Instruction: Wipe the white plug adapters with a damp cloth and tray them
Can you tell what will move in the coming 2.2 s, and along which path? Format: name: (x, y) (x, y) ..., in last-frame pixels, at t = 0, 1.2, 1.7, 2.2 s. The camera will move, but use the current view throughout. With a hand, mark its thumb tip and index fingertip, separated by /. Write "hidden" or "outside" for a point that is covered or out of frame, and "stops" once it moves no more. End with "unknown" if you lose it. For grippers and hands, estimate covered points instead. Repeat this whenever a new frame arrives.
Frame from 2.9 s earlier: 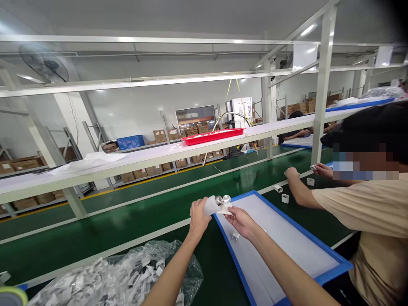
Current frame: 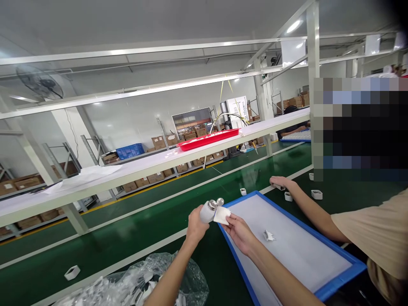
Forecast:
folded white cloth: (222, 216) hidden hidden (242, 279)
white plug adapter: hidden hidden (186, 293) (228, 293)

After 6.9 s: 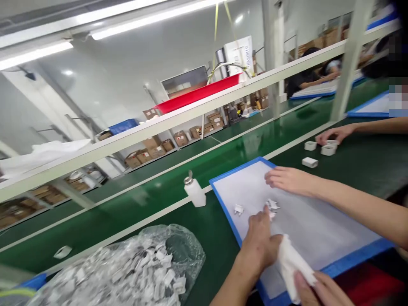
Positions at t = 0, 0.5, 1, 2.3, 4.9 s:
folded white cloth: hidden (259, 265) (236, 260) (213, 266) (244, 258)
white plug adapter: hidden hidden (208, 264) (202, 276) (273, 202)
left hand: (286, 237)/(268, 204) (167, 259)/(169, 256) (206, 275)/(217, 262) (200, 278)/(211, 262) (206, 256)/(206, 242)

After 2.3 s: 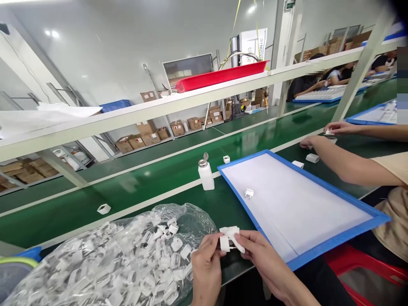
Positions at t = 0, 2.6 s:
folded white cloth: (233, 237) (264, 230)
white plug adapter: (225, 244) (293, 182)
left hand: (216, 250)/(227, 235) (223, 230)/(222, 219)
right hand: (234, 231)/(231, 245) (266, 236)/(261, 228)

